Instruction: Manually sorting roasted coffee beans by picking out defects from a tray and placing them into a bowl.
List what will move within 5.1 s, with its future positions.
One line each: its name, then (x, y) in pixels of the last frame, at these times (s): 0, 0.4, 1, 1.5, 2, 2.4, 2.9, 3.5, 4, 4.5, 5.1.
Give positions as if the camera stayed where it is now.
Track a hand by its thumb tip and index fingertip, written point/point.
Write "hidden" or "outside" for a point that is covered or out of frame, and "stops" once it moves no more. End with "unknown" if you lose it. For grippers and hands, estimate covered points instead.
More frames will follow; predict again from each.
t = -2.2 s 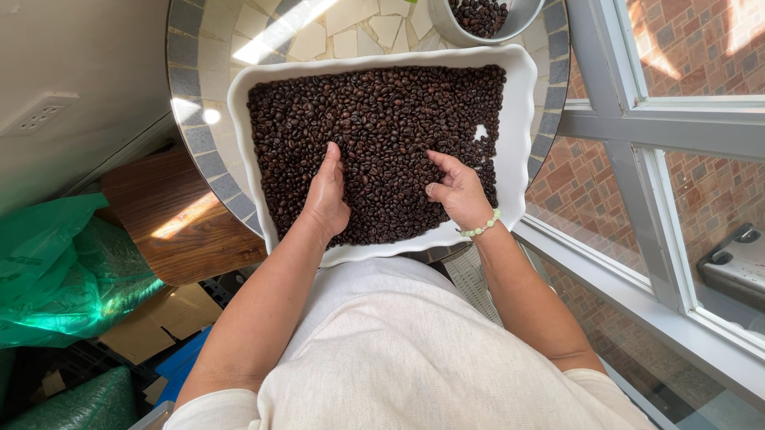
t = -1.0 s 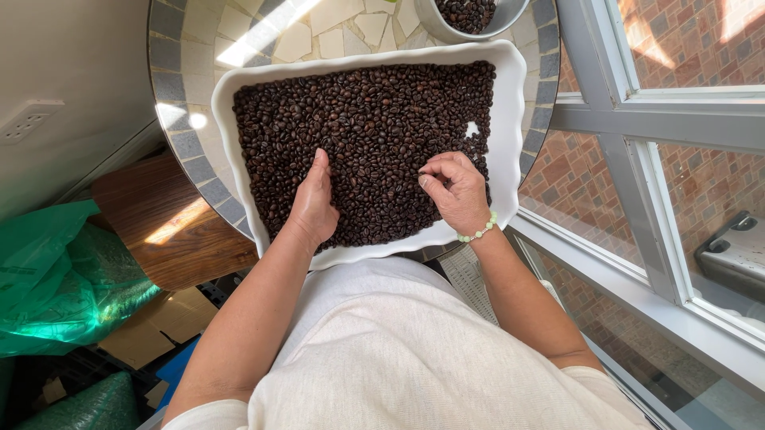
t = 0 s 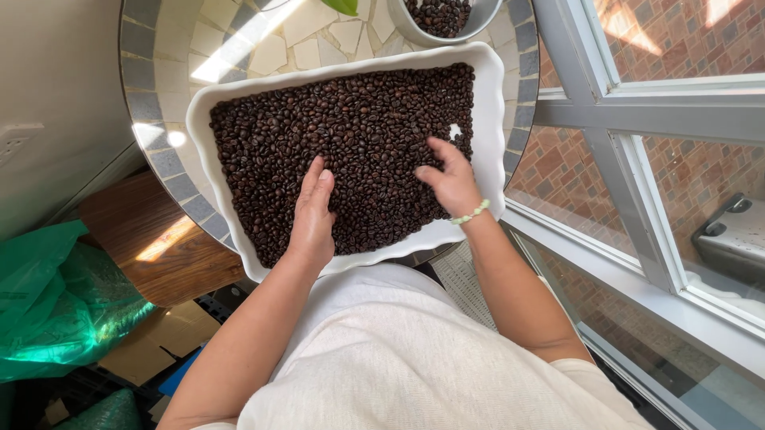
left hand: (329, 172)/(320, 158) (335, 130)/(327, 140) (323, 128)/(319, 143) (321, 131)/(320, 145) (323, 128)/(320, 139) (323, 129)/(319, 140) (323, 129)/(320, 137) (323, 122)/(321, 137) (322, 133)/(320, 148) (322, 137)/(320, 150) (326, 128)/(326, 137)
right hand: (418, 172)/(428, 140) (370, 193)/(367, 150) (443, 134)/(440, 95) (411, 161)/(404, 121) (442, 131)/(426, 96) (429, 122)/(418, 84) (415, 136)/(399, 101) (400, 158)/(375, 128) (442, 123)/(426, 83) (400, 120)/(388, 82) (358, 185)/(342, 153)

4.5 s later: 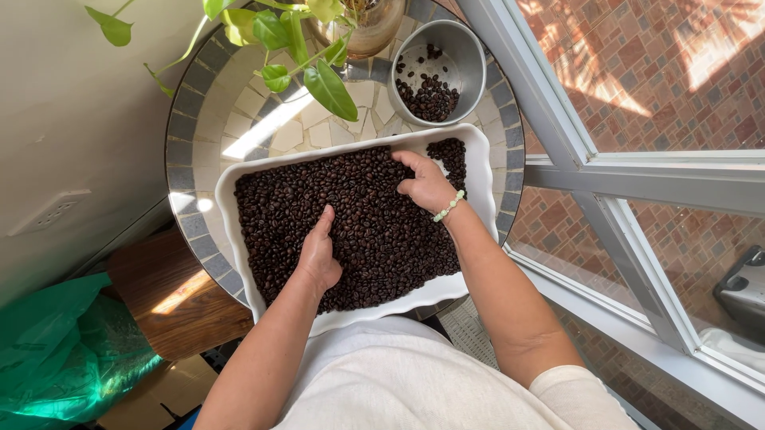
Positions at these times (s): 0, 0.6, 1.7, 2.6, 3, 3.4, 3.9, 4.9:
dark roasted coffee bean: hidden hidden hidden hidden hidden (406, 206) (446, 116) hidden
left hand: (331, 204)/(329, 214) (335, 198)/(335, 204) (330, 204)/(329, 210) (342, 234)/(330, 209) (343, 228)/(337, 208) (338, 222)/(334, 203) (331, 222)/(336, 204) (328, 204)/(331, 198)
right hand: (402, 187)/(391, 155) (363, 247)/(348, 220) (420, 203)/(412, 182) (437, 225)/(439, 194) (407, 214)/(398, 202) (409, 206)/(405, 205) (448, 122)/(445, 120) (359, 272)/(351, 221)

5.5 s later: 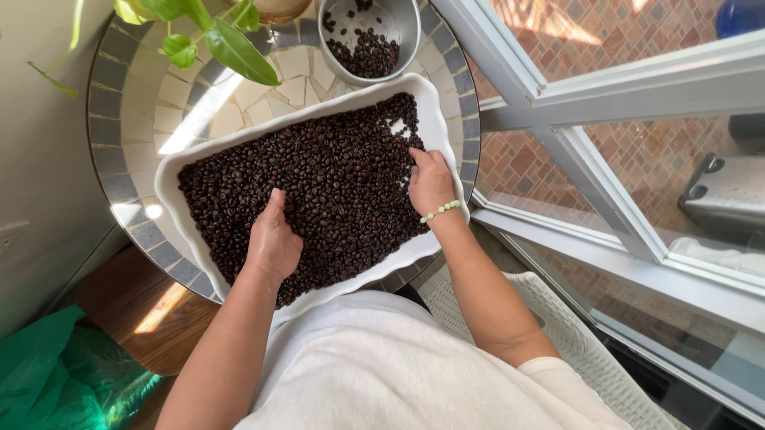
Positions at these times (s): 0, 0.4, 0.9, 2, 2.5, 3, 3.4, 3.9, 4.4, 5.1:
dark roasted coffee bean: hidden hidden (406, 149) (399, 83) hidden hidden hidden hidden hidden hidden
left hand: (278, 185)/(279, 190) (274, 189)/(280, 188) (272, 189)/(280, 188) (334, 214)/(315, 180) (377, 161)/(379, 154) (365, 155)/(373, 158) (352, 156)/(371, 161) (348, 157)/(374, 162) (369, 174)/(375, 163) (375, 185)/(372, 163)
right hand: (417, 165)/(410, 147) (411, 153)/(408, 149) (411, 153)/(407, 151) (400, 89)/(397, 97) (418, 159)/(406, 149) (400, 181)/(391, 164) (392, 183)/(384, 166) (388, 187)/(384, 168) (390, 180)/(382, 170) (384, 172)/(376, 166)

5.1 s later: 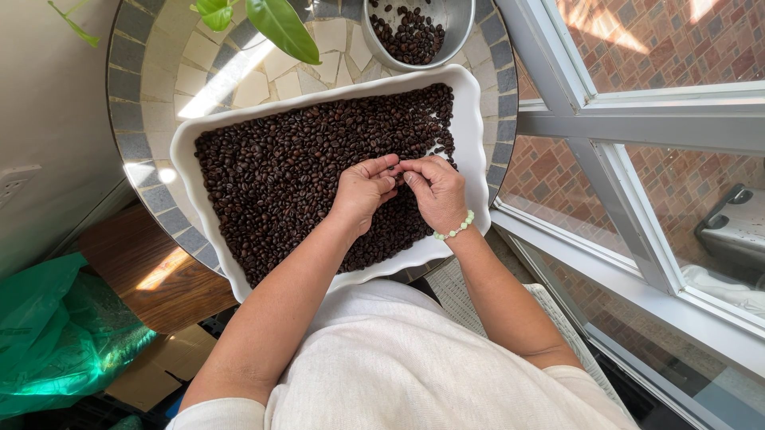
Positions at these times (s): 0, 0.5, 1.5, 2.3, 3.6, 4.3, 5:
left hand: (396, 181)/(395, 156) (392, 180)/(391, 154) (374, 178)/(372, 155) (357, 170)/(356, 159) (361, 184)/(361, 173) (349, 175)/(363, 170) (348, 171)/(362, 166)
right hand: (408, 169)/(401, 162) (382, 167)/(390, 168) (433, 144)/(429, 113) (423, 209)/(421, 176) (418, 210)/(423, 176) (393, 214)/(388, 177) (377, 174)/(374, 164)

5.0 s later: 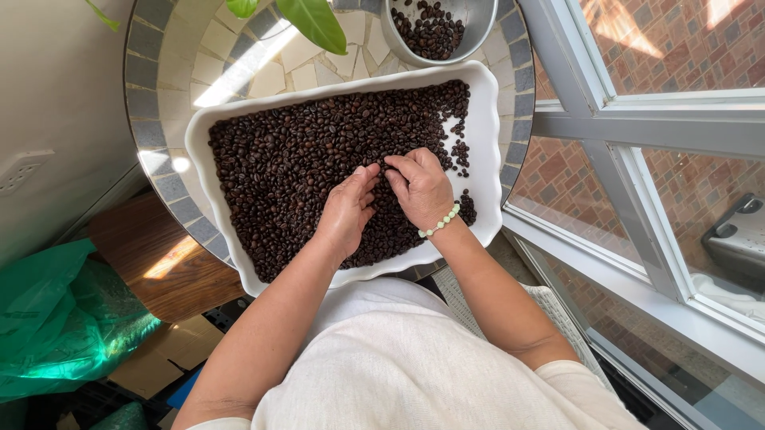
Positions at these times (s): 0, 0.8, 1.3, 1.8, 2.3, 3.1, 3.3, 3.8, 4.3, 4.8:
dark roasted coffee bean: (385, 166) (383, 163) (390, 159) (415, 140) (461, 51) hidden hidden hidden hidden hidden
left hand: (362, 166)/(376, 161) (359, 164)/(374, 162) (359, 163)/(373, 161) (360, 165)/(375, 162) (363, 171)/(373, 163) (330, 152)/(346, 144) stops
right hand: (390, 170)/(388, 160) (386, 169)/(383, 158) (396, 158)/(391, 158) (417, 138)/(411, 136) (470, 52)/(462, 45) (368, 197)/(349, 161) (402, 175)/(385, 156) (422, 162)/(417, 132) (416, 142)/(406, 119) (398, 139)/(390, 122)

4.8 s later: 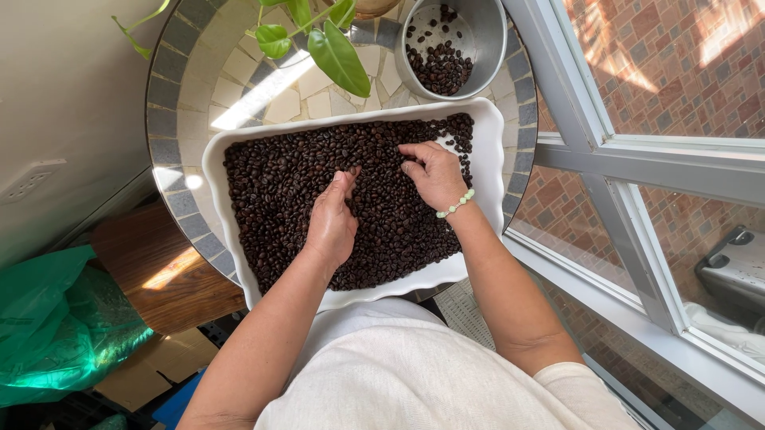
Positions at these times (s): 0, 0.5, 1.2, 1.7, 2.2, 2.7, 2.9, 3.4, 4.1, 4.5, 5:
dark roasted coffee bean: (402, 156) (398, 157) (446, 78) hidden hidden hidden hidden hidden hidden hidden hidden
dark roasted coffee bean: hidden hidden hidden hidden hidden hidden hidden hidden (401, 186) (392, 183) (462, 82)
left hand: (342, 172)/(355, 163) (342, 172)/(356, 164) (353, 196)/(353, 175) (338, 184)/(333, 165) (330, 177)/(338, 166) (345, 185)/(343, 167) (357, 196)/(350, 169) (334, 205)/(331, 187) (334, 192)/(339, 182) stops
right hand: (406, 164)/(399, 148) (400, 161)/(398, 154) (445, 79)/(450, 78) (415, 158)/(401, 129) (355, 225)/(353, 178) (421, 185)/(413, 178) (435, 161)/(431, 157) (427, 199)/(428, 177) (405, 191)/(400, 177) (396, 182)/(392, 185) (464, 83)/(461, 76)

